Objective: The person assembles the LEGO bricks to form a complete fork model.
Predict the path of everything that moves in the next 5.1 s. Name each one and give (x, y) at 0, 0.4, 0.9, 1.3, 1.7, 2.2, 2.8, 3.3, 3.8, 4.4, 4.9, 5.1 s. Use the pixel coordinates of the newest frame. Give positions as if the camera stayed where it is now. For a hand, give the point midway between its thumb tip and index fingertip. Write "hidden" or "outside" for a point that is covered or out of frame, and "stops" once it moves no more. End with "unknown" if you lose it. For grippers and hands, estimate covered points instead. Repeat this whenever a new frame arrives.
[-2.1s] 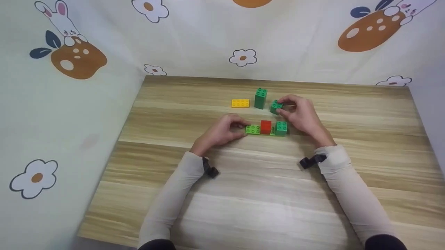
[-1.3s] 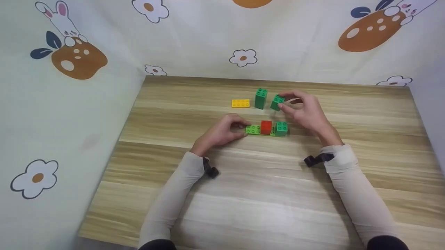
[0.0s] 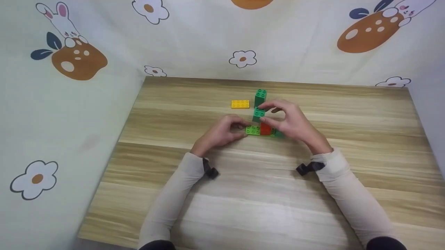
small green square brick: (258, 116) (255, 119) (251, 126) stops
right hand: (257, 116) (254, 120) (249, 127) stops

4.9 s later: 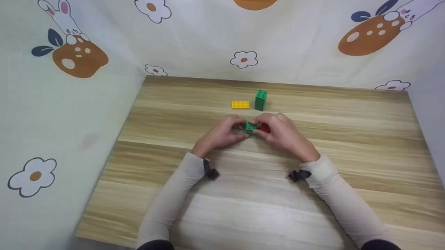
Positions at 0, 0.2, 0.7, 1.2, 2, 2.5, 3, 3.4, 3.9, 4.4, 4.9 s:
left hand: (246, 134) (246, 134) (246, 134) (246, 134) (246, 134) (246, 134) (246, 134) (243, 132) (236, 113) stops
right hand: (249, 130) (250, 131) (250, 132) (249, 132) (253, 125) (271, 132) (275, 135) stops

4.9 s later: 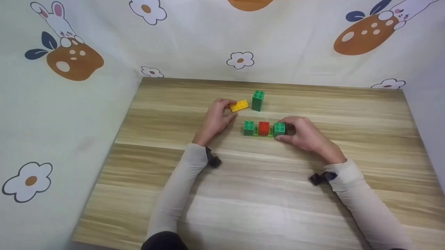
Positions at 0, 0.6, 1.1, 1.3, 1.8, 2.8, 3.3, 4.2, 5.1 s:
flat yellow plate: (239, 106) (242, 110) (245, 115) (243, 120) (259, 133) stops
left hand: (234, 110) (235, 114) (238, 119) (240, 124) (250, 133) (247, 128) (246, 131) stops

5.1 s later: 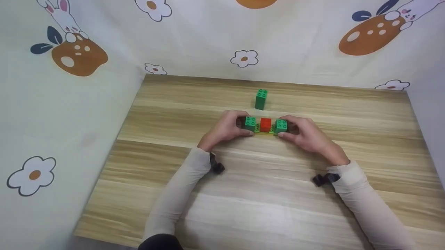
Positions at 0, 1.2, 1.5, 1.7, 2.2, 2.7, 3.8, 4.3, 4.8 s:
small green square brick: (250, 124) (250, 124) (250, 123) (251, 123) (250, 125) (250, 125) (250, 124) (257, 121) (268, 106)
lime plate assembly with red and green bricks: (266, 126) (265, 127) (265, 127) (266, 127) (265, 127) (265, 127) (265, 127) (272, 123) (283, 110)
flat yellow plate: (264, 133) (264, 134) (264, 134) (265, 134) (264, 134) (263, 134) (264, 134) (270, 130) (280, 118)
left hand: (250, 131) (250, 132) (250, 131) (251, 131) (252, 109) (252, 99) (257, 101) (253, 101) (252, 104)
right hand: (275, 132) (275, 132) (275, 132) (275, 132) (275, 131) (274, 131) (275, 133) (282, 128) (294, 116)

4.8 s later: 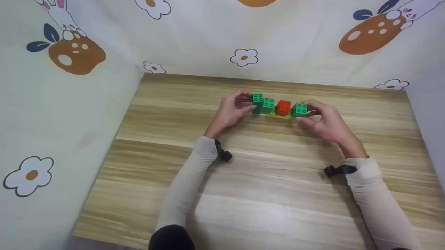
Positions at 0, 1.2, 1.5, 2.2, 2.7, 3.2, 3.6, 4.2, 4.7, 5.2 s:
small green square brick: (268, 106) (264, 100) (264, 102) (260, 105) (261, 105) (260, 106) (260, 106) (260, 106) (260, 102) (259, 100)
lime plate assembly with red and green bricks: (283, 110) (281, 105) (280, 105) (277, 108) (278, 109) (277, 109) (277, 109) (277, 109) (277, 106) (275, 105)
tall green brick column: (257, 103) (273, 121) (273, 123) (273, 123) (273, 123) (273, 123) (273, 123) (273, 123) (272, 126) (273, 128)
left hand: (252, 103) (267, 119) (261, 110) (259, 111) (258, 112) (258, 113) (258, 112) (257, 112) (255, 105) (254, 103)
right hand: (294, 116) (294, 110) (294, 110) (290, 114) (290, 114) (290, 114) (291, 114) (290, 114) (291, 108) (292, 107)

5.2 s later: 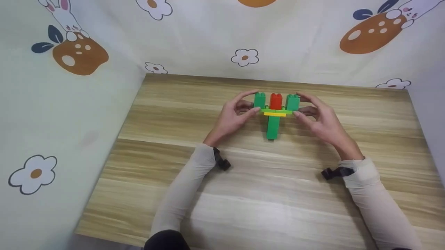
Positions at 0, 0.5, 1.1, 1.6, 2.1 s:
small green square brick: (259, 100) (259, 101) (259, 104) (259, 107) (260, 112)
lime plate assembly with red and green bricks: (276, 104) (275, 105) (274, 107) (275, 110) (275, 114)
left hand: (255, 102) (255, 104) (255, 106) (255, 111) (255, 116)
right hand: (292, 106) (292, 108) (291, 111) (290, 115) (290, 118)

